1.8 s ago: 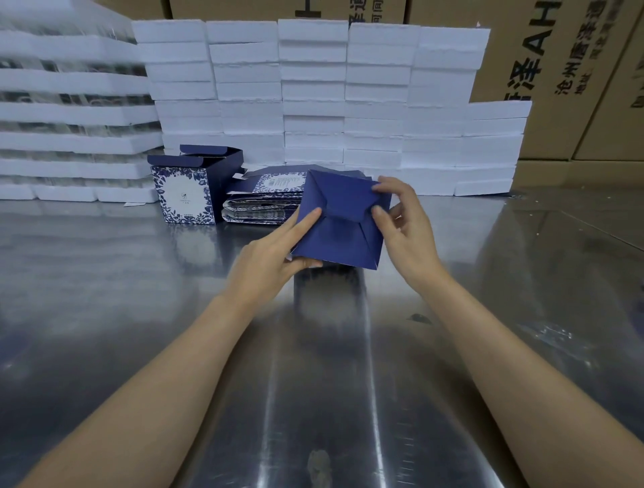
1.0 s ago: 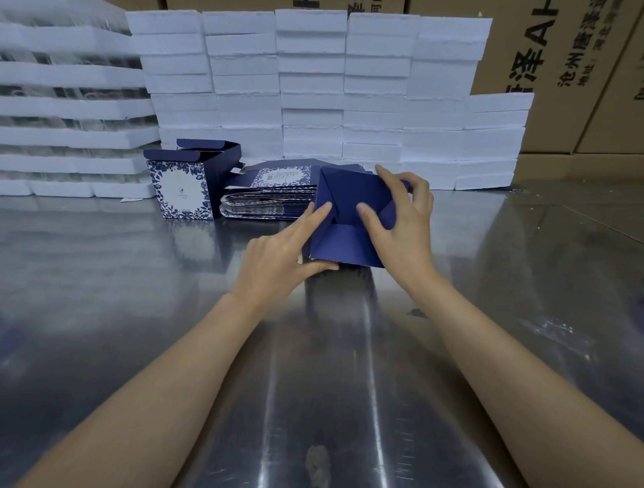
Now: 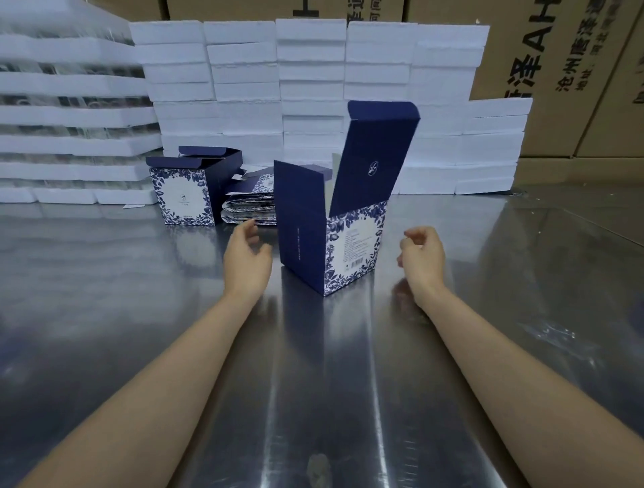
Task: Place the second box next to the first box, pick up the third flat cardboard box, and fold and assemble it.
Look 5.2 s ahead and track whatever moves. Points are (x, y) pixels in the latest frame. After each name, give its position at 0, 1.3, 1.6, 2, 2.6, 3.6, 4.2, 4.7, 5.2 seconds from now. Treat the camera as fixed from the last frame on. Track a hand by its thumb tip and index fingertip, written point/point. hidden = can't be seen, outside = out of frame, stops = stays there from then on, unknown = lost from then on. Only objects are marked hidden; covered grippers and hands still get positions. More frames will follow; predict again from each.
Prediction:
navy floral cardboard box: (333, 229) (337, 249) (337, 261) (339, 259) (339, 260) (334, 258) (334, 254) (342, 258) (341, 253)
left hand: (263, 245)/(252, 221) (295, 212)/(307, 219) (281, 189)/(299, 232) (288, 210)/(297, 229) (292, 209)/(312, 203) (318, 222)/(317, 209) (305, 211)/(298, 184) (305, 208)/(299, 183) (332, 237)/(328, 211)
right hand: (407, 242)/(404, 235) (378, 212)/(359, 222) (368, 216)/(366, 195) (372, 217)/(352, 200) (371, 203)/(355, 207) (371, 208)/(359, 214) (370, 178)/(376, 187) (377, 171)/(368, 171) (350, 229)/(352, 216)

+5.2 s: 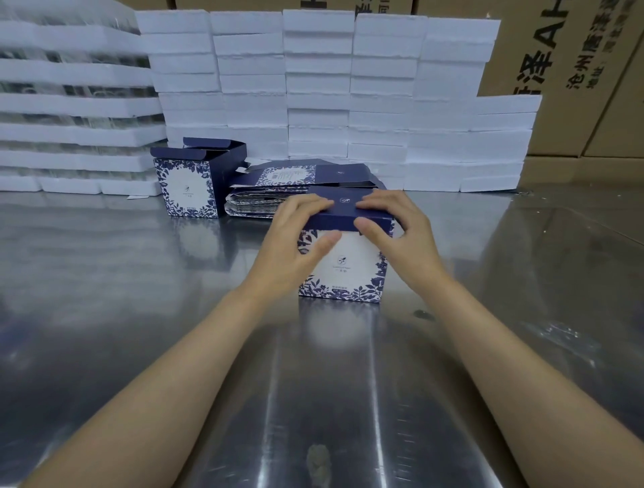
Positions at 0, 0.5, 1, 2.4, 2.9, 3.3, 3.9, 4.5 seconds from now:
navy floral cardboard box: (344, 247) (342, 255) (337, 254) (333, 219) (343, 208) (343, 204) (338, 215) (332, 237)
left hand: (336, 231)/(332, 204) (321, 192)/(322, 191) (323, 188)/(325, 171) (333, 237)/(300, 182) (335, 236)/(309, 181) (336, 233)/(313, 178) (328, 224)/(284, 172) (318, 203)/(300, 193)
right hand: (354, 223)/(356, 210) (357, 188)/(358, 192) (345, 191)/(350, 189) (336, 239)/(374, 174) (340, 226)/(387, 177) (339, 248)/(384, 168) (345, 234)/(388, 164) (352, 203)/(365, 201)

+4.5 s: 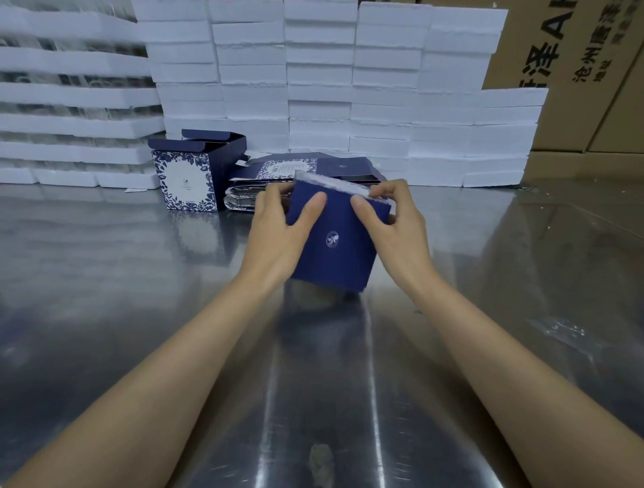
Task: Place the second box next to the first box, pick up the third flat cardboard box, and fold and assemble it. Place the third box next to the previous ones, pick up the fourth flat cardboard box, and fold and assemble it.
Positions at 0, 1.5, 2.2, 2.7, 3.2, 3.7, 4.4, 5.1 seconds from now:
navy floral cardboard box: (335, 231) (174, 207) (174, 189) stops
navy floral cardboard box: (296, 167) (296, 167) (296, 167) (296, 167) (292, 162) (301, 148) (292, 192) (376, 210)
left hand: (320, 196)/(301, 186) (210, 206)/(160, 180) (199, 193)/(151, 160) (349, 249)/(349, 217) (352, 251)/(357, 229) (357, 234)/(347, 205) (290, 234)/(288, 213) (313, 229)/(333, 244)
right hand: (356, 196)/(369, 195) (308, 246)/(292, 211) (346, 225)/(330, 208) (358, 205)/(353, 181) (356, 200)/(347, 173) (370, 189)/(369, 165) (426, 233)/(412, 233) (387, 204)/(376, 184)

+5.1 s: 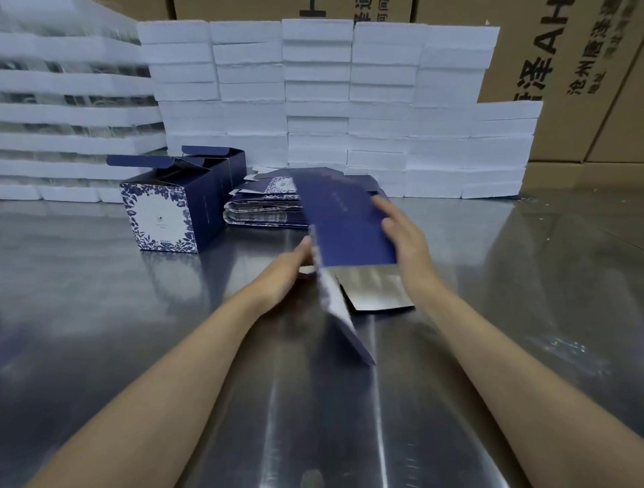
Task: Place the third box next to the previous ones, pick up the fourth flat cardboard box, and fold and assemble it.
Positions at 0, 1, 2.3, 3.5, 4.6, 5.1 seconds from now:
navy floral cardboard box: (347, 247) (323, 286) (349, 225) (316, 223) (321, 224) (326, 229)
left hand: (309, 244)/(330, 259) (264, 253)/(265, 268) (343, 274)/(304, 219) (263, 221)/(275, 223) (274, 222)/(290, 220) (309, 242)/(298, 242)
right hand: (382, 220)/(371, 199) (392, 255)/(408, 265) (368, 259)/(373, 214) (380, 259)/(366, 231) (358, 248)/(371, 213) (375, 237)/(359, 211)

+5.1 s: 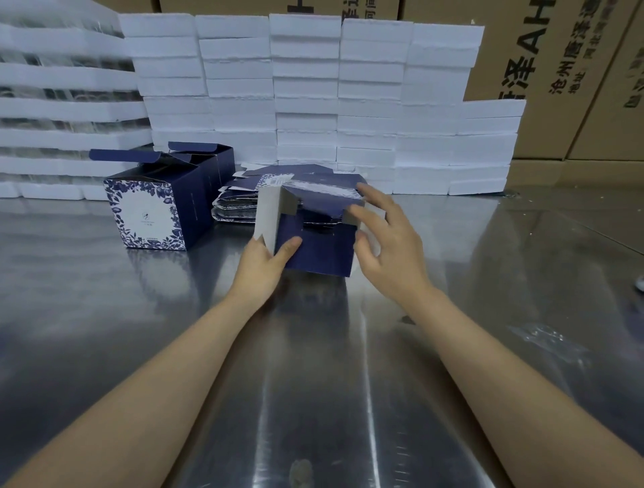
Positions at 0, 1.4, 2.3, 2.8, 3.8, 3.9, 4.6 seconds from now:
navy floral cardboard box: (314, 224) (345, 228) (352, 229) (356, 231) (331, 220) (322, 216) (334, 232)
left hand: (298, 238)/(287, 238) (324, 269)/(325, 211) (338, 281)/(327, 209) (345, 282)/(318, 199) (308, 256)/(258, 211) (311, 259)/(251, 210) (316, 244)/(292, 206)
right hand: (363, 232)/(347, 207) (394, 218)/(388, 178) (363, 231)/(377, 186) (402, 201)/(388, 199) (378, 256)/(364, 240) (388, 245)/(391, 214) (379, 220)/(364, 221)

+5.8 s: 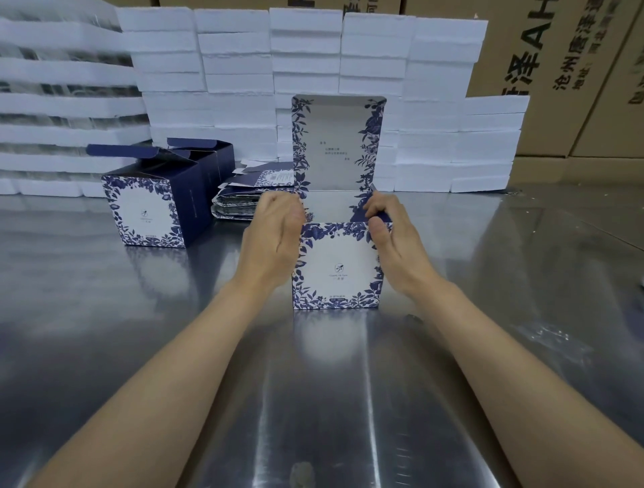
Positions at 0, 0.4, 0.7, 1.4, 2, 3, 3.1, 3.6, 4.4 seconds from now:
left hand: (293, 199)/(300, 225) (283, 202)/(307, 219) (267, 189)/(260, 173) (283, 218)/(282, 161) (297, 201)/(316, 207) (320, 200)/(319, 203) (312, 199)/(320, 200) (296, 190)/(323, 205) (322, 210)/(290, 179)
right hand: (374, 208)/(365, 218) (370, 213)/(357, 211) (408, 186)/(398, 182) (369, 221)/(367, 172) (356, 219)/(353, 204) (355, 199)/(356, 202) (362, 198)/(354, 199) (378, 190)/(350, 187) (364, 211)/(354, 182)

